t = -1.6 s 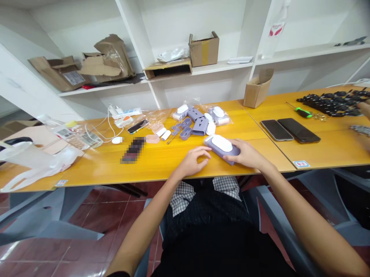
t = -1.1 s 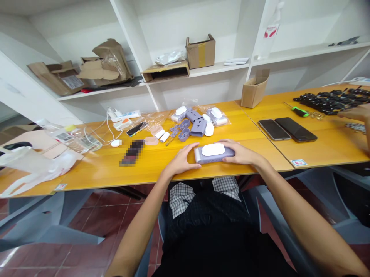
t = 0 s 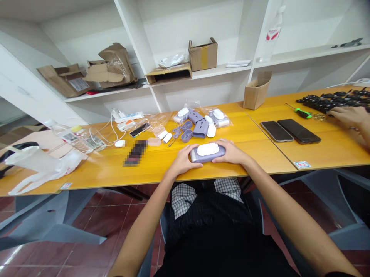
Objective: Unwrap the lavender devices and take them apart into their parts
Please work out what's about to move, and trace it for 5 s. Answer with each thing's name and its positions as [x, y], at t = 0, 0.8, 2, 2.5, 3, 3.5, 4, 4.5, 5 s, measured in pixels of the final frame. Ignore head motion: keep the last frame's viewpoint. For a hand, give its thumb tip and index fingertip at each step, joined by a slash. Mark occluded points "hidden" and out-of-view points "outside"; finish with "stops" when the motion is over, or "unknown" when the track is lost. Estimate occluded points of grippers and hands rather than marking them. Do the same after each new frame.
translucent pinkish cap: [194, 155] [194, 157] [154, 147] [157, 147] [160, 146] stops
left hand: [203, 166]/[200, 145] [201, 168]/[201, 146] [164, 150]/[156, 151] [167, 146]/[158, 142] [189, 148]/[190, 143] [190, 152]/[187, 145] stops
right hand: [212, 162]/[209, 145] [212, 163]/[209, 146] [214, 159]/[212, 142] [213, 153]/[215, 136] [215, 154]/[213, 137] [224, 143]/[221, 137] [230, 145]/[225, 141] stops

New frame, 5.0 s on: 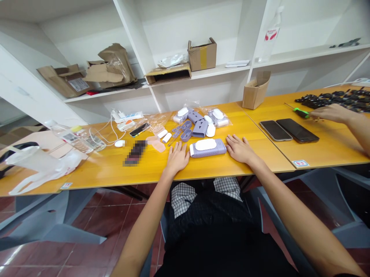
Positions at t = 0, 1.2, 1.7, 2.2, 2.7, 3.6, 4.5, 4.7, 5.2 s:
lavender device body with white oval top: [208, 148] [210, 148] [211, 151] stops
small white device head: [192, 150] [193, 151] [194, 154] [193, 153] [194, 153] [197, 154] [198, 157] [198, 155] [196, 154]
left hand: [189, 152]/[187, 145] [192, 159]/[196, 145] [192, 162]/[196, 146] [191, 161]/[197, 146] [192, 161]/[196, 147] [195, 162]/[196, 153] [201, 166]/[201, 151] [199, 163]/[200, 149] [200, 163]/[199, 149]
right hand: [227, 146]/[224, 139] [219, 156]/[217, 138] [220, 158]/[218, 143] stops

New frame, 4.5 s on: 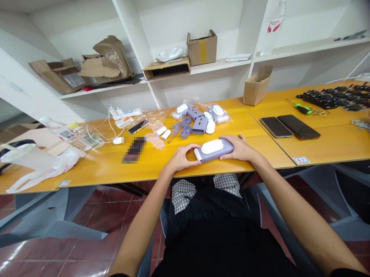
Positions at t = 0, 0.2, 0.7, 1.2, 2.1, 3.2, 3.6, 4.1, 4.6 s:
small white device head: [198, 154] [198, 152] [196, 151] [197, 156] [197, 156] [198, 154] [198, 154] [196, 147] [193, 148]
left hand: [200, 163]/[201, 148] [199, 160]/[200, 146] [200, 160]/[199, 146] [201, 165]/[200, 147] [198, 165]/[200, 148] [200, 163]/[200, 145] [200, 159]/[201, 146] [200, 155]/[199, 142] [200, 156]/[196, 140]

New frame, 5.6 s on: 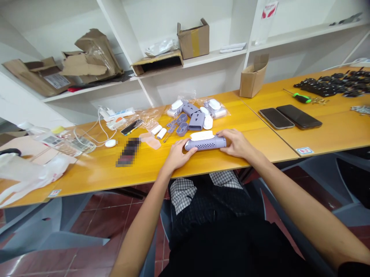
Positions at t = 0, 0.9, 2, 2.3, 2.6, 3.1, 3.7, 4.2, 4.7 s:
small white device head: [188, 145] [189, 147] stops
left hand: [196, 148]/[191, 139] [197, 156]/[192, 139] [199, 156]/[193, 143] [199, 156]/[193, 143] [199, 156]/[192, 143] [200, 158]/[191, 143] [199, 158]/[190, 146] [196, 161]/[191, 147] [192, 157]/[193, 141]
right hand: [221, 148]/[216, 140] [216, 151]/[211, 133] [213, 152]/[210, 136] stops

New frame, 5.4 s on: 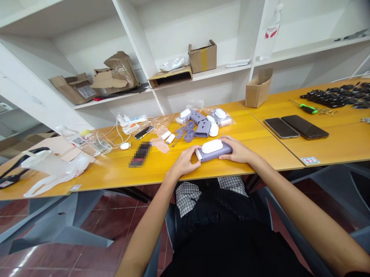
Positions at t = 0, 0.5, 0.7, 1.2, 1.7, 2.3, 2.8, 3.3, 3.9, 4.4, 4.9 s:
small white device head: [199, 155] [200, 155] [200, 155] [201, 157] [200, 158] [200, 158] [201, 159] [202, 160] [195, 160] [176, 143] [175, 140]
left hand: [199, 162]/[202, 148] [199, 163]/[202, 154] [199, 162]/[203, 154] [203, 165]/[204, 148] [203, 167]/[205, 149] [202, 167]/[206, 148] [204, 166]/[205, 148] [203, 166]/[208, 149] [193, 164]/[199, 157] [181, 152]/[183, 146] [175, 150]/[182, 146]

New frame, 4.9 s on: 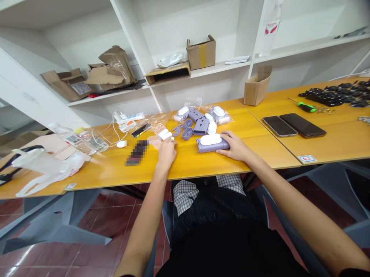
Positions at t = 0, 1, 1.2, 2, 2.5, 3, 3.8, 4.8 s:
lavender device body with white oval top: [213, 143] [213, 143] [213, 143] [213, 143] [212, 144] [207, 143] [206, 146] [203, 147]
left hand: [172, 148]/[179, 144] [192, 151]/[192, 144] [192, 151]/[192, 144] [195, 154]/[195, 143] [198, 155]/[197, 148] [196, 151]/[196, 140] [195, 149]/[194, 139] [193, 145]/[194, 139]
right hand: [216, 151]/[215, 136] [230, 143]/[227, 136] [230, 143]/[228, 136] [231, 144]/[226, 134] [230, 147]/[219, 135] [219, 143]/[218, 133] [217, 143]/[217, 138] [217, 150]/[217, 137]

